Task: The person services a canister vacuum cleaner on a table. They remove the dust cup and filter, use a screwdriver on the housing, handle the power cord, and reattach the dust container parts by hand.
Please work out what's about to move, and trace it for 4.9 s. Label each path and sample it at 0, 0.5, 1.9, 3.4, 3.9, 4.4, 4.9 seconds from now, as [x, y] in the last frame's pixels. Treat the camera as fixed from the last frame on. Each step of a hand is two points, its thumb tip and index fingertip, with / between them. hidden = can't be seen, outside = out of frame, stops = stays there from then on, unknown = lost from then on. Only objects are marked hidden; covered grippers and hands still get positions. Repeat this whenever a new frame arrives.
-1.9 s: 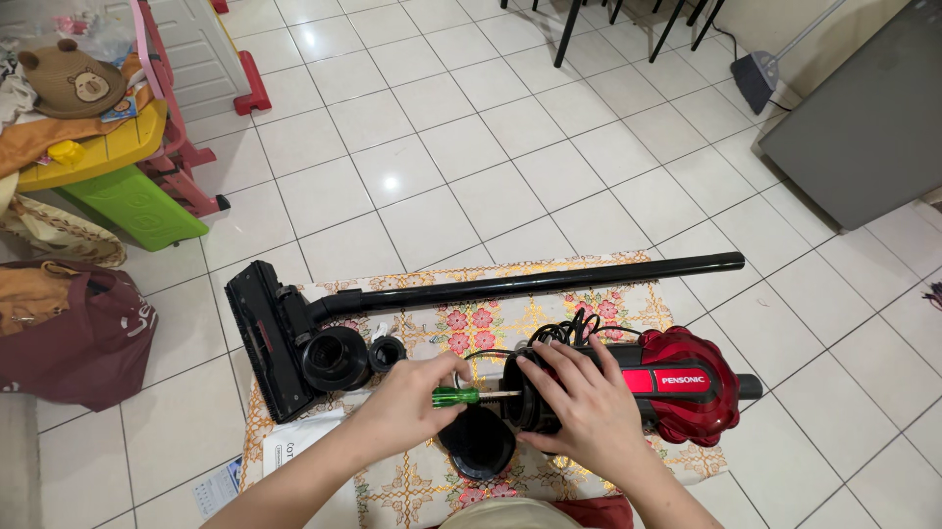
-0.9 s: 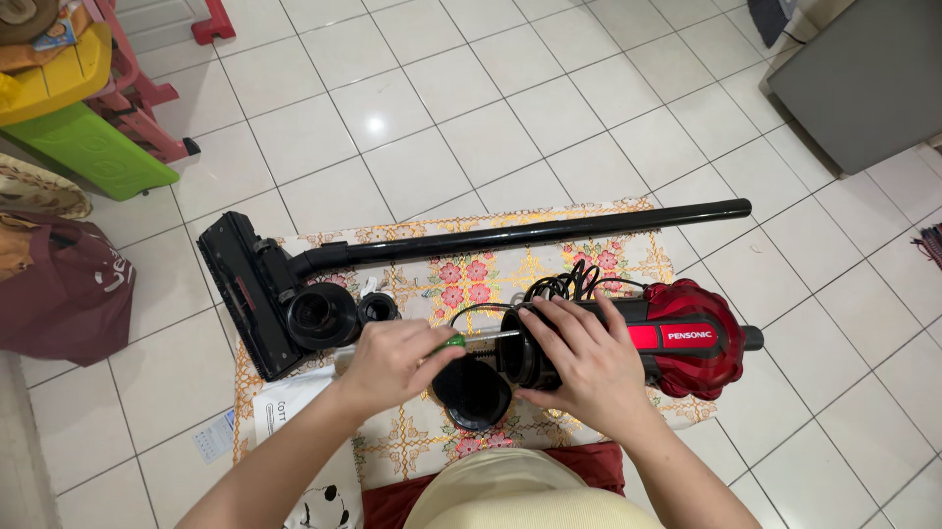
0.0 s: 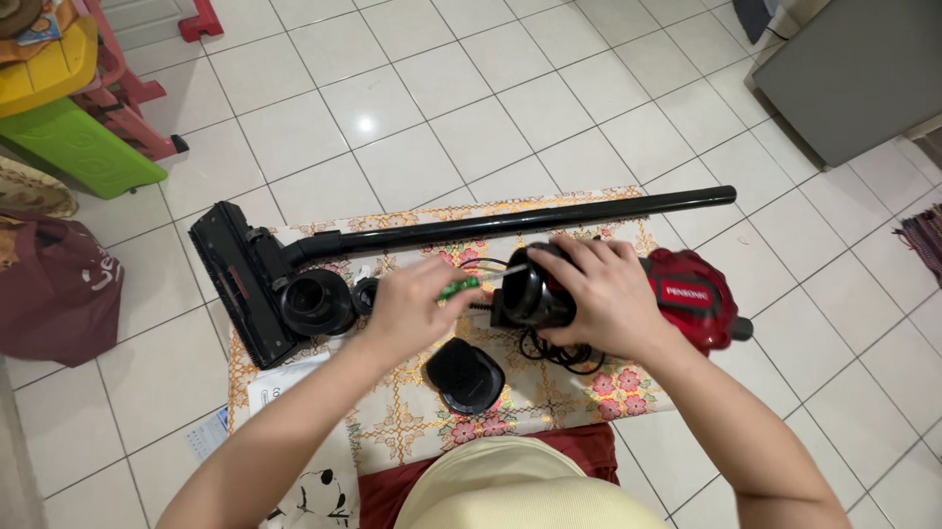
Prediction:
green-handled screwdriver: [469, 282] [445, 305] [449, 298] [466, 335] [466, 328] [466, 330] [465, 322]
left hand: [477, 295]/[462, 284] [453, 304]/[441, 296] [429, 305]/[444, 286] [463, 347]/[465, 330] [465, 342]/[467, 322] [475, 351]/[472, 317] [473, 332]/[464, 320]
right hand: [549, 336]/[536, 250] [552, 372]/[519, 280] [544, 352]/[563, 294] [546, 347]/[562, 294] [538, 349]/[554, 292] [538, 344]/[553, 286] [538, 339]/[551, 284]

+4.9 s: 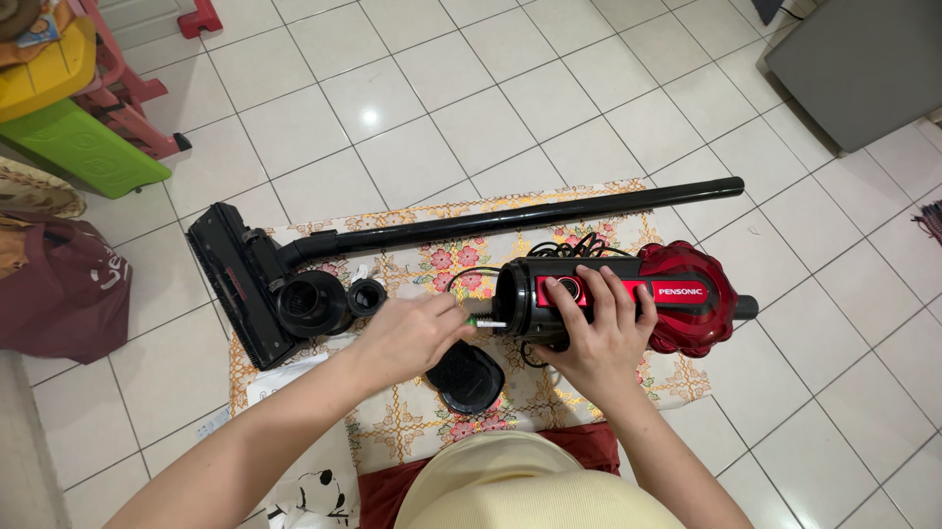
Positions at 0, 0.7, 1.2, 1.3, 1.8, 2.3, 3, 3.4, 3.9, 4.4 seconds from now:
left hand: [472, 330]/[464, 318] [474, 327]/[466, 309] [449, 328]/[453, 313] [453, 322]/[454, 310] [440, 331]/[448, 314] [461, 346]/[460, 313] [453, 339]/[461, 315] [460, 320]/[461, 305] [445, 320]/[455, 307] [441, 330]/[449, 311]

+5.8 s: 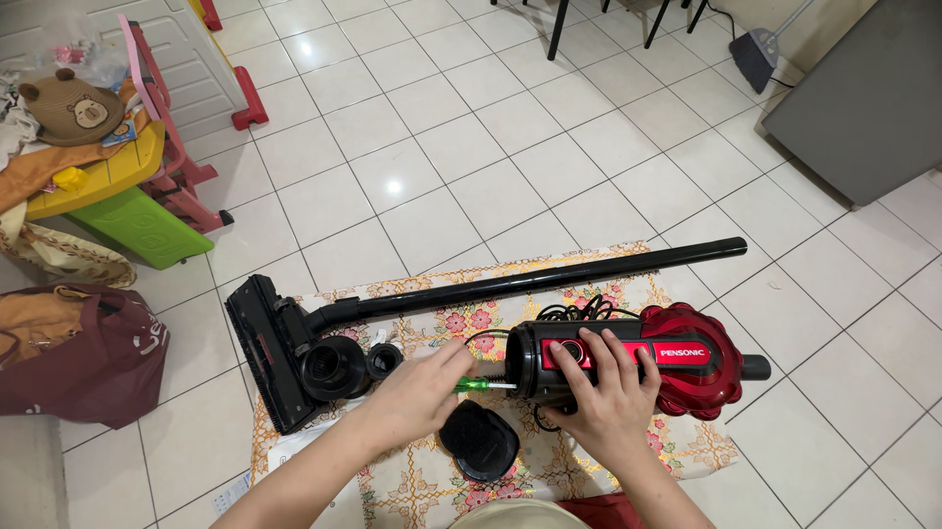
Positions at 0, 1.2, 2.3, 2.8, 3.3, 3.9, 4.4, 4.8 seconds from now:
left hand: [457, 401]/[472, 371] [467, 401]/[475, 370] [461, 386]/[472, 367] [456, 405]/[474, 373] [458, 382]/[477, 360] [465, 378]/[471, 368] [458, 385]/[465, 371] [472, 390]/[463, 375]

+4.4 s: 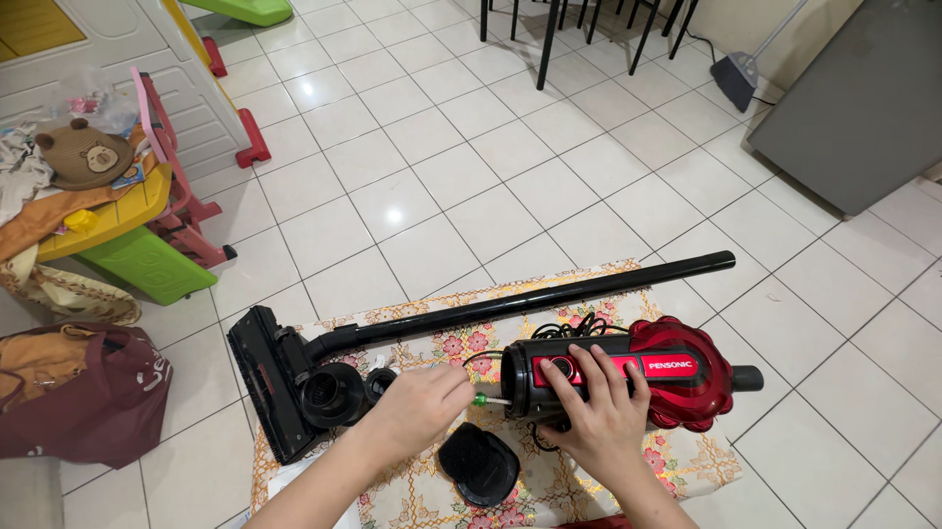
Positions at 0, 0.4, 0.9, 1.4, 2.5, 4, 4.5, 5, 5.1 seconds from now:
green-handled screwdriver: [475, 398] [471, 402] [475, 402] [451, 411] [426, 438] [415, 451] stops
red and black vacuum cleaner body: [629, 376] [626, 374] [629, 374] [634, 375] [643, 375] [645, 376] [649, 375] [657, 376] [657, 377]
round black foam filter: [469, 454] [469, 454] [469, 454] [469, 454] [469, 454] [476, 456] [464, 407] [498, 380] [500, 379]
left hand: [458, 409]/[464, 395] [472, 414]/[463, 399] [474, 398]/[476, 391] [474, 420]/[463, 403] [441, 443]/[430, 433] [489, 481]/[460, 442] [478, 426]/[457, 405] [543, 407]/[519, 384] [547, 409]/[526, 381]
right hand: [546, 421]/[545, 362] [546, 418]/[545, 360] [548, 420]/[547, 360] [552, 416]/[558, 361] [562, 414]/[574, 363] [565, 416]/[576, 363] [571, 415]/[590, 365] [576, 417]/[605, 366] [574, 417]/[606, 365]

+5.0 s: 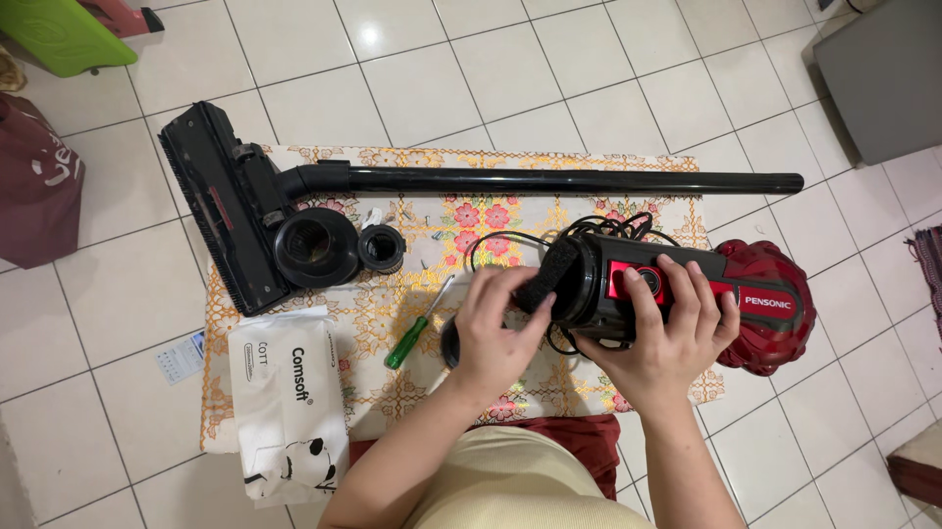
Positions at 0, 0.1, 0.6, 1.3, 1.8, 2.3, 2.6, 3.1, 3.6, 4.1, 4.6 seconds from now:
red and black vacuum cleaner body: [681, 294] [682, 295] [681, 292] [677, 291] [672, 292] [670, 287] [667, 287] stops
black plastic filter cover: [452, 342] [452, 342] [452, 342] [452, 342] [452, 342] [452, 342] [476, 335] [479, 318] [525, 275] [540, 267] [541, 268]
left hand: [546, 300]/[530, 273] [551, 304]/[541, 272] [543, 324]/[542, 272] [550, 294]/[552, 280] [545, 296]/[555, 254] [549, 285]/[551, 240] [494, 328]/[478, 274] [488, 357]/[466, 275] [523, 320]/[513, 245] [556, 304]/[530, 217] [550, 308]/[549, 214]
right hand: [574, 314]/[630, 272] [573, 314]/[631, 272] [574, 312]/[626, 270] [571, 307]/[616, 266] [566, 314]/[608, 269] [564, 309]/[605, 263] [562, 312]/[603, 261] [566, 310]/[603, 260] [563, 304]/[601, 256] [558, 305]/[595, 253] [555, 304]/[590, 254]

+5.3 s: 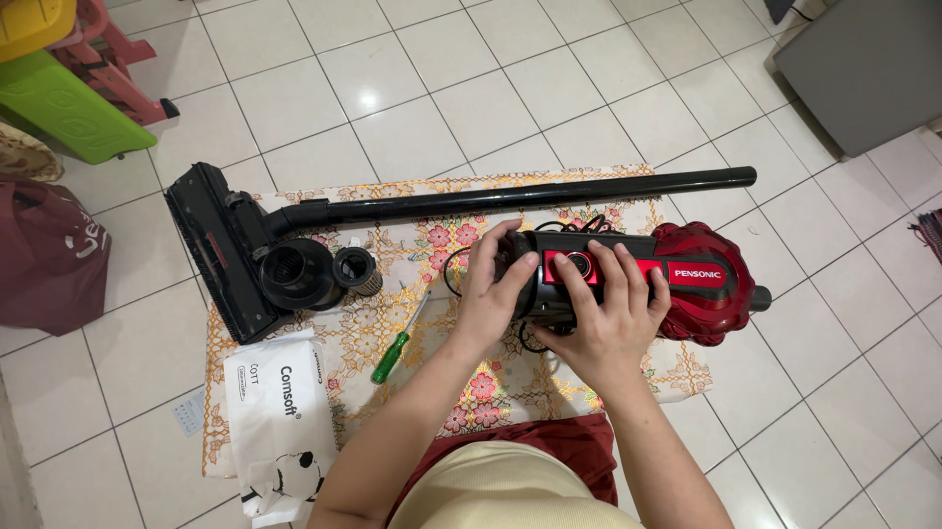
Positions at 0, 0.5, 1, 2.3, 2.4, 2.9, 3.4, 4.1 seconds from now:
left hand: [531, 258]/[517, 223] [519, 279]/[507, 213] [528, 300]/[518, 230] [534, 289]/[536, 222] [509, 293]/[512, 217] [513, 237]/[512, 213] [520, 290]/[516, 231] [519, 294]/[527, 223]

